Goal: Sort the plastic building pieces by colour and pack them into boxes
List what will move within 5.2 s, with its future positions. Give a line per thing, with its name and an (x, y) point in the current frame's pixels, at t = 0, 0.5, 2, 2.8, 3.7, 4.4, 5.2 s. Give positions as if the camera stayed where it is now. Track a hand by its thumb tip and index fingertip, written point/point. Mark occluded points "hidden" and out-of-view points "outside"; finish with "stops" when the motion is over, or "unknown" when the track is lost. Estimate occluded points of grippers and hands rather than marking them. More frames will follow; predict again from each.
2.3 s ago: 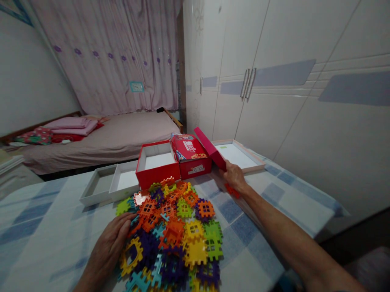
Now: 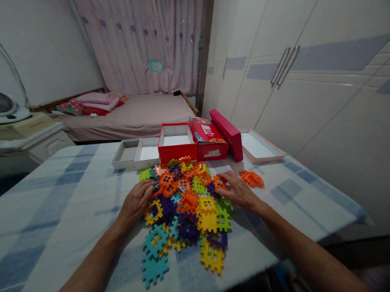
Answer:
orange window piece: (219, 183) (207, 177) hidden hidden hidden hidden hidden
orange lattice piece: (184, 185) (184, 185) (184, 185) (184, 185) (184, 188) (236, 167) (234, 175)
right hand: (216, 188)/(215, 178) (204, 183)/(207, 171) (202, 174)/(205, 162) (203, 161)/(202, 162) (187, 186)/(188, 184) (237, 163)/(235, 160) (192, 163)/(186, 160)

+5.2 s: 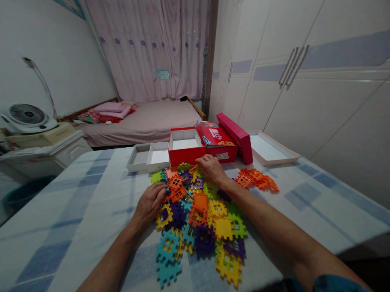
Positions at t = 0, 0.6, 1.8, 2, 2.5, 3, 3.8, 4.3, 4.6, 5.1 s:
orange building piece: (197, 168) (208, 173) hidden hidden hidden hidden hidden hidden hidden hidden
small stack of orange pieces: (199, 208) (199, 208) (200, 210) (199, 205) (217, 171) (241, 176) (237, 173) (233, 171) stops
purple window piece: (231, 184) (231, 184) (231, 184) (231, 184) (231, 184) (231, 184) (232, 172) hidden hidden hidden
left hand: (164, 190)/(169, 189) (165, 190)/(169, 188) (166, 190)/(169, 188) (166, 190)/(169, 188) (166, 190)/(170, 189) (166, 191)/(169, 189) (166, 191)/(169, 189) (166, 190)/(170, 189) (165, 190)/(170, 188) (172, 199)/(173, 188)
right hand: (201, 166)/(195, 163) (211, 179)/(206, 168) (203, 207)/(203, 205) (203, 200)/(202, 198) (218, 172)/(217, 167) (242, 168)/(242, 161) (238, 172)/(232, 170) (210, 180)/(206, 177) (180, 202)/(172, 185) (178, 188)/(175, 185)

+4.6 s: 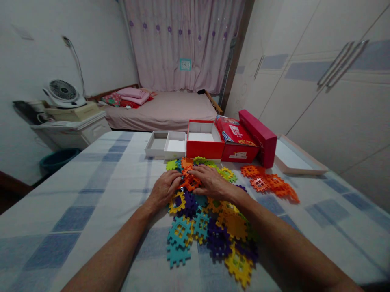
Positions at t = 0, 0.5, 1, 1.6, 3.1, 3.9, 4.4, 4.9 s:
bunch of orange lattice pieces: (190, 179) (185, 181) (191, 169) (189, 170) (229, 177) (249, 174) stops
left hand: (180, 178)/(184, 177) (185, 188)/(187, 178) (176, 177)/(180, 173) (181, 178)/(182, 169) (178, 172)/(180, 171) stops
right hand: (193, 192)/(187, 174) (192, 178)/(190, 175) (196, 170)/(195, 173) (193, 173)/(190, 169) (237, 175)/(232, 170) (250, 166)/(250, 158) (187, 171)/(186, 167) (197, 159)/(194, 160)

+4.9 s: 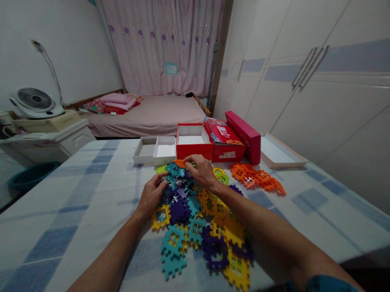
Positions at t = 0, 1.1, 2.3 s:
solid yellow square piece: (235, 232) (235, 226) (250, 210)
left hand: (170, 180)/(170, 174) (170, 182)/(169, 175) outside/(264, 289)
right hand: (187, 163)/(185, 164) (230, 223)/(231, 201) (244, 210)/(243, 192)

